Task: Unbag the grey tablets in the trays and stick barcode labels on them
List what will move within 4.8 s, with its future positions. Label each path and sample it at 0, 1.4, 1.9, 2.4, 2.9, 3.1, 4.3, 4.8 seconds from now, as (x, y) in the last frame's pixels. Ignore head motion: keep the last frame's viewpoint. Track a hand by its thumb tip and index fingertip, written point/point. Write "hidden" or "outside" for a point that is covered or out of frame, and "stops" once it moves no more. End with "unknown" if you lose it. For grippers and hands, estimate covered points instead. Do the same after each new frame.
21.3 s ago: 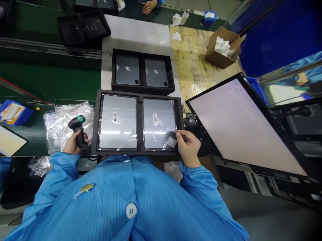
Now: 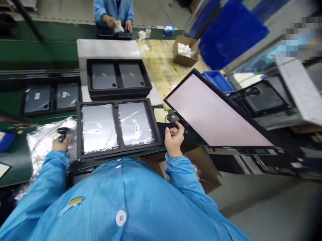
clear plastic tablet bag: (99, 129) hidden (48, 132) hidden hidden hidden hidden hidden
white barcode label: (100, 127) (100, 132) (116, 130) (124, 128) hidden hidden hidden hidden
right hand: (168, 128)/(175, 122) (99, 132)/(99, 131) (113, 129)/(117, 130) (122, 129)/(123, 127) (150, 123)/(151, 126) (166, 122)/(167, 127) (139, 128)/(141, 130) (141, 126)/(143, 128)

